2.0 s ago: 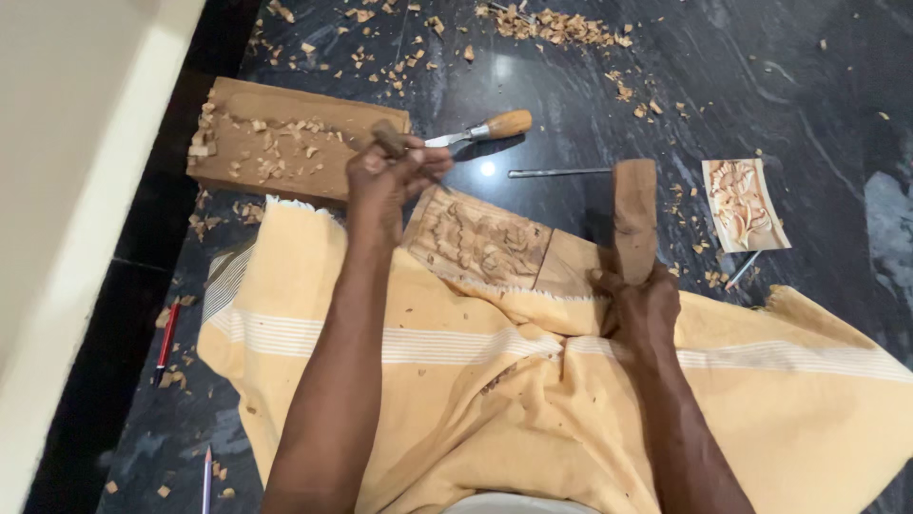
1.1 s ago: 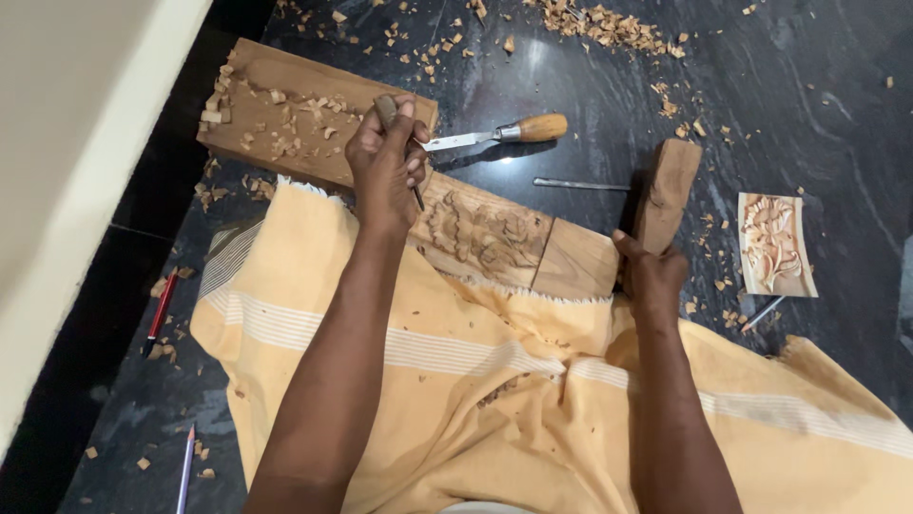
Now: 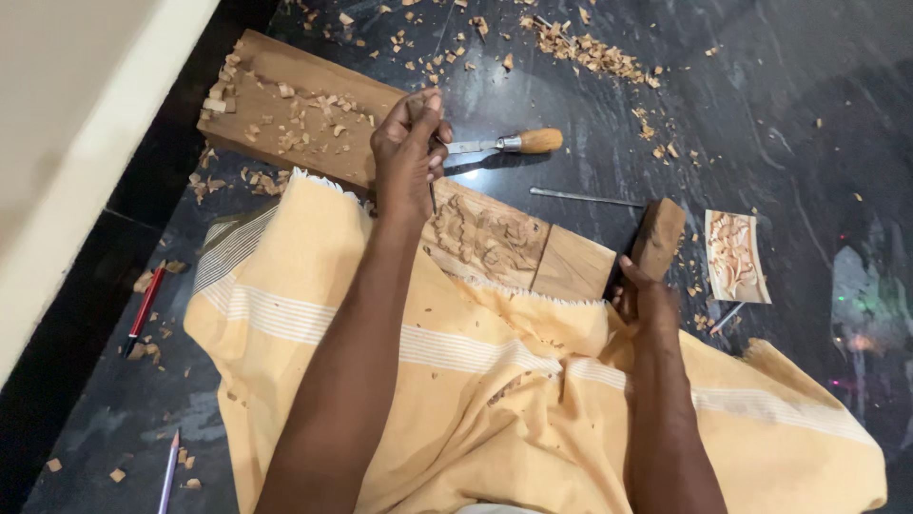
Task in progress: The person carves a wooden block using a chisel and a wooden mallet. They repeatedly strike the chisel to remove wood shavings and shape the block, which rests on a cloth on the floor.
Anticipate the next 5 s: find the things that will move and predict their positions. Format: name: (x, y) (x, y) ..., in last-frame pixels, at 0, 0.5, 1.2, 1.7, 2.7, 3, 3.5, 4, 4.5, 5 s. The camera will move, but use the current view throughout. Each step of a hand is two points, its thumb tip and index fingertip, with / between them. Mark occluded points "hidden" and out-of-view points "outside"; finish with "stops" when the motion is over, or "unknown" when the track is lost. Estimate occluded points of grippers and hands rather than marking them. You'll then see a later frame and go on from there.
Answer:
small thin carving chisel: (428, 154) (434, 167) (438, 164) (439, 161) (532, 199) (498, 190) (485, 181) (510, 181) (524, 207) (581, 268)
wooden mallet: (652, 248) (662, 254) (653, 243) (647, 234) (675, 253) (675, 253) (675, 253) (675, 253) (675, 253) (657, 220)
carved wooden block: (514, 248) (514, 248) (514, 248) (514, 248) (514, 248) (514, 248) (520, 238) (546, 246) (517, 230) (517, 230)
flat chisel with orange wooden handle: (501, 144) (501, 144) (501, 144) (501, 144) (501, 144) (501, 144) (501, 144) (533, 182) (522, 182) (508, 170)
left hand: (438, 100)/(441, 96) (434, 103)/(447, 112) (454, 111)/(454, 114) (458, 111)/(459, 112) (564, 204)/(562, 206) (512, 180)/(524, 163) (502, 187)/(497, 175) (530, 187)/(527, 177) (531, 209)/(544, 203) (594, 290)/(616, 279)
right hand: (625, 261)/(627, 277) (624, 261)/(627, 279) (615, 267)/(647, 275) (610, 271)/(646, 280) (633, 282)/(658, 279) (582, 289)/(623, 280) (559, 259)/(606, 255) (552, 371)/(553, 368) (620, 304)/(623, 293) (625, 255)/(652, 247)

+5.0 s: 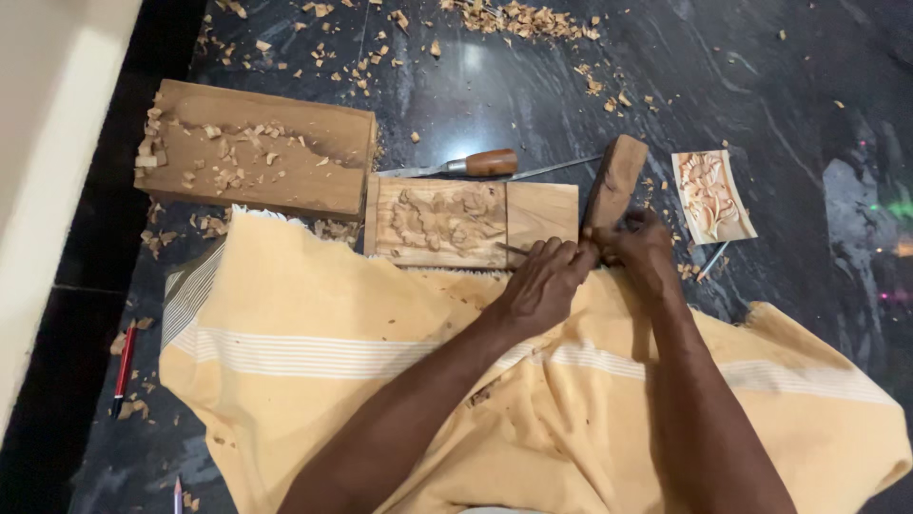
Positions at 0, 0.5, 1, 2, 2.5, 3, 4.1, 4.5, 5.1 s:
small thin carving chisel: (545, 257) (543, 255) (543, 256) (541, 255) (541, 259) (538, 259) (527, 252) (533, 253) (526, 251)
wooden mallet: (612, 193) (732, 213) (669, 299) (674, 298) (586, 292) (625, 310) (584, 289) (616, 295) (601, 291)
left hand: (563, 276)/(583, 261) (574, 267)/(579, 266) (570, 273)/(573, 268) (567, 274)/(574, 269) (556, 283)/(574, 282) (552, 283)/(567, 282) (543, 267)/(566, 267) (544, 274)/(561, 271) (536, 270)/(554, 269)
right hand: (593, 231)/(623, 215) (680, 281)/(683, 271) (627, 344)/(656, 329) (626, 340)/(662, 328) (576, 335)/(596, 318) (582, 340)/(608, 324) (565, 326)/(597, 293) (571, 318)/(585, 302) (567, 323)/(602, 295)

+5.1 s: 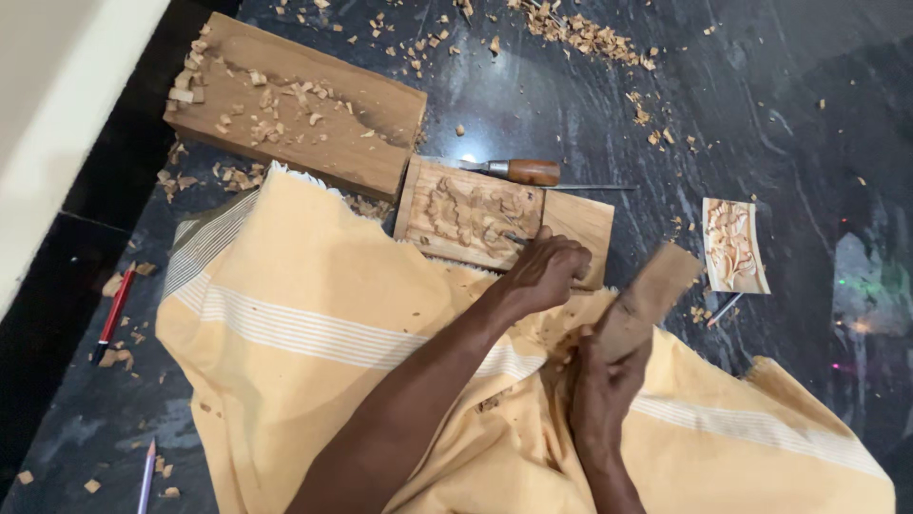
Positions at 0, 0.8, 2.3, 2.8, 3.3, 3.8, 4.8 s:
wooden mallet: (639, 308) (671, 310) (628, 258) (649, 242) (698, 262) (651, 260) (711, 275)
left hand: (555, 273)/(572, 275) (579, 260)/(592, 261) (579, 240)/(591, 232) (586, 234)/(591, 228) (577, 241)/(586, 235) (572, 250)/(579, 242) (568, 270)/(580, 263)
right hand: (582, 331)/(619, 310) (616, 331)/(644, 321) (610, 302)/(621, 276) (612, 288)/(642, 253) (646, 306)/(680, 275) (607, 307)/(628, 274) (652, 313)/(688, 288)

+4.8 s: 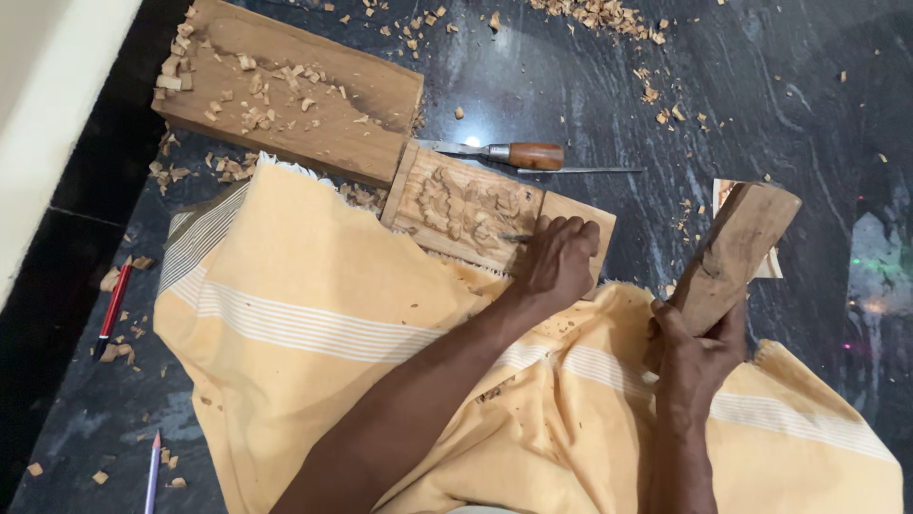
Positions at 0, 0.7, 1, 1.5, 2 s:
wooden mallet: (725, 266) (664, 265) (612, 268) (617, 262) (674, 271)
left hand: (576, 260)/(588, 253) (573, 250)/(582, 238) (574, 243)/(585, 236) (569, 242)/(581, 230) (584, 265)/(596, 259)
right hand: (662, 305)/(701, 279) (601, 302)/(625, 278) (583, 309)/(603, 272) (585, 306)/(610, 265) (624, 306)/(650, 283)

